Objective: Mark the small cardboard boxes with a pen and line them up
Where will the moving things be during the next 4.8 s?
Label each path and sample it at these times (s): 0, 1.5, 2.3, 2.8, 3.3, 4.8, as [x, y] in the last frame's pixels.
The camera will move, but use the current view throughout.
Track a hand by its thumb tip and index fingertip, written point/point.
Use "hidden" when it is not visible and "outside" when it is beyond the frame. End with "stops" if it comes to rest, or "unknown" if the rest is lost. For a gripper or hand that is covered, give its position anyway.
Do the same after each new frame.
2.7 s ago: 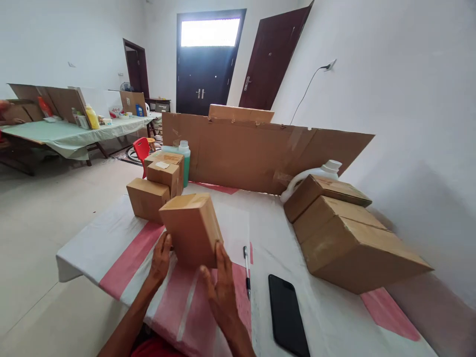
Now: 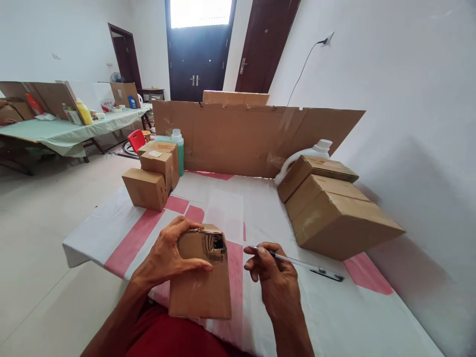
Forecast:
small cardboard box with torn corner: [201, 275] [205, 280] [203, 284] [201, 287] [192, 260] [196, 236]
black and white pen: [296, 262] [232, 250] stops
black smartphone: [276, 280] [276, 280] [264, 276] [275, 325] [222, 320] [256, 259]
left hand: [213, 265]/[205, 231] [209, 262]/[203, 232] [209, 266]/[203, 236] [207, 267]/[203, 237] [201, 260]/[203, 238] [196, 200]/[196, 200]
right hand: [254, 247]/[254, 251] [235, 268]/[234, 269] [261, 274]/[262, 271] [315, 310]/[232, 309] [246, 307]/[199, 315] [267, 254]/[263, 257]

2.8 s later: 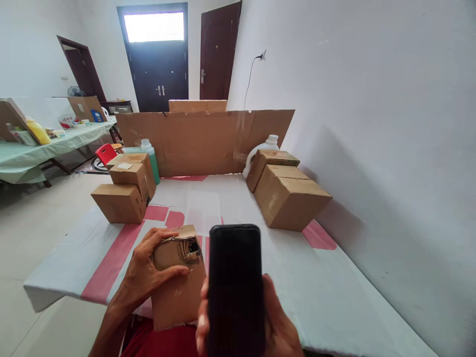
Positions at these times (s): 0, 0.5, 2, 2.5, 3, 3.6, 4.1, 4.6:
small cardboard box with torn corner: [178, 281] [169, 259] [175, 239] [176, 238] [116, 272] [110, 212] [102, 218] [102, 218]
black smartphone: [236, 291] [196, 303] [235, 249] stops
left hand: [185, 263]/[179, 237] [179, 258]/[179, 237] [170, 205]/[171, 205] [153, 237]/[164, 238] [64, 268]/[75, 251] [83, 199]/[89, 199] [121, 251]/[97, 246] [249, 218]/[237, 201]
right hand: [264, 270]/[203, 290] [217, 286]/[178, 306] [243, 241]/[241, 245] [192, 266]/[194, 251] [148, 248]/[129, 263] [122, 216]/[115, 230] [226, 227]/[224, 231] [333, 210]/[314, 211]

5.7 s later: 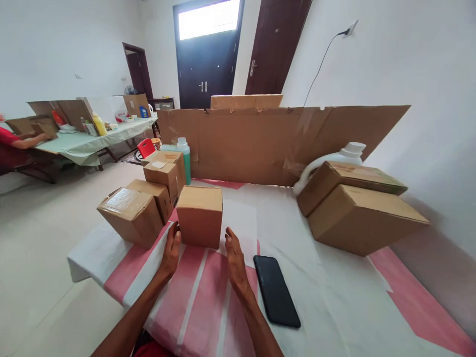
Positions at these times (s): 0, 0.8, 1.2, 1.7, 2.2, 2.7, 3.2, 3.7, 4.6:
small taped cardboard box with scribbled corner: [200, 216] [185, 235] hidden [165, 249] outside outside outside outside outside
black and white pen: [243, 287] [243, 287] [243, 287] [243, 287] [243, 287] [243, 284] [284, 293] [282, 339] outside
left hand: [178, 232]/[181, 223] [206, 265]/[196, 221] [167, 216]/[177, 194] [177, 208]/[181, 199] [197, 275]/[187, 274] [213, 271]/[199, 270] [223, 307]/[205, 279] [224, 307]/[205, 280] [222, 300]/[205, 279]
right hand: [226, 238]/[223, 228] [241, 243]/[232, 233] [241, 242]/[233, 225] [214, 242]/[209, 237] unknown

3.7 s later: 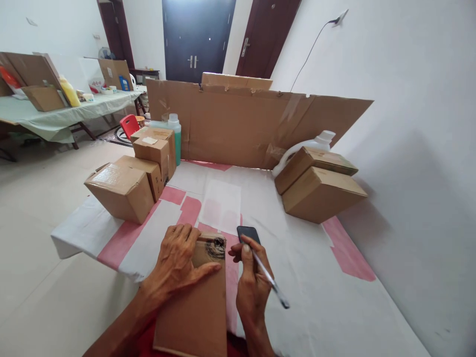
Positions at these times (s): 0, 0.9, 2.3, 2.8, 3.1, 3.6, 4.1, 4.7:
small taped cardboard box with scribbled corner: [193, 296] [192, 302] [196, 299] [196, 296] [195, 295] [174, 310] [176, 308] [194, 297]
black and white pen: [266, 275] [267, 286] [232, 248] [234, 259] [234, 259] hidden hidden hidden
black smartphone: [249, 241] [249, 241] [249, 241] [255, 250] [274, 262] [225, 326] [223, 309] [257, 281]
left hand: [218, 261]/[201, 243] [217, 256]/[201, 243] [218, 262]/[203, 236] [219, 260]/[202, 238] [219, 260]/[201, 238] [199, 246]/[201, 240] [197, 243]/[200, 239] [215, 256]/[200, 239]
right hand: [244, 245]/[240, 238] [252, 253]/[244, 241] [227, 255]/[230, 258] [244, 251]/[253, 249] [263, 255]/[254, 247] [233, 281]/[187, 297] [234, 281]/[203, 274] [268, 266]/[237, 260]

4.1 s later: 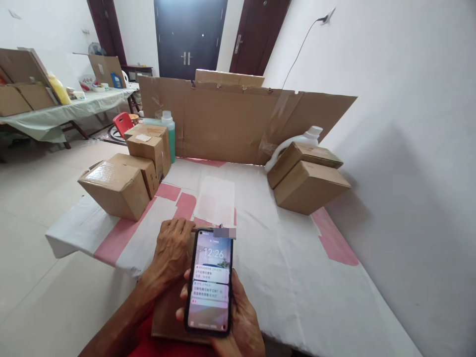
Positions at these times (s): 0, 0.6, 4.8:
small taped cardboard box with scribbled corner: [173, 297] [191, 286] [92, 216]
small cardboard box with blackened hole: [309, 187] [309, 187] [192, 197]
black smartphone: [210, 282] [241, 260] [259, 257]
left hand: [192, 236]/[195, 232] [209, 247]/[195, 232] [161, 199]/[171, 197]
right hand: [226, 267]/[197, 263] [257, 253]/[230, 249] [211, 220]/[212, 207]

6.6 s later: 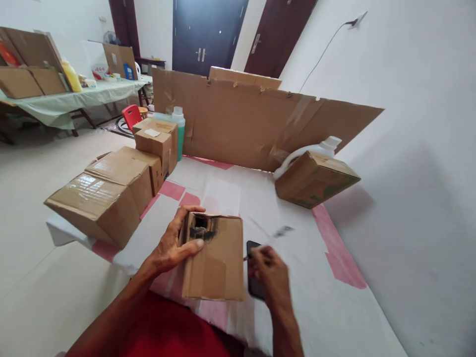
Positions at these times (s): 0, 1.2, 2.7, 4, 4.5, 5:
small cardboard box with blackened hole: [213, 256] [224, 273] [218, 279] hidden [206, 244] [203, 230]
black and white pen: [266, 243] [379, 287] hidden hidden [236, 258] [236, 258]
black smartphone: [255, 270] [255, 270] [277, 308] [230, 305] [276, 271] [273, 277]
left hand: [202, 242]/[203, 214] [210, 260]/[214, 226] [217, 267]/[217, 231] unknown
right hand: [253, 247]/[253, 256] [309, 245]/[304, 248] [293, 279]/[245, 276] [248, 279]/[204, 284] [284, 259]/[273, 262] [277, 272]/[282, 271]

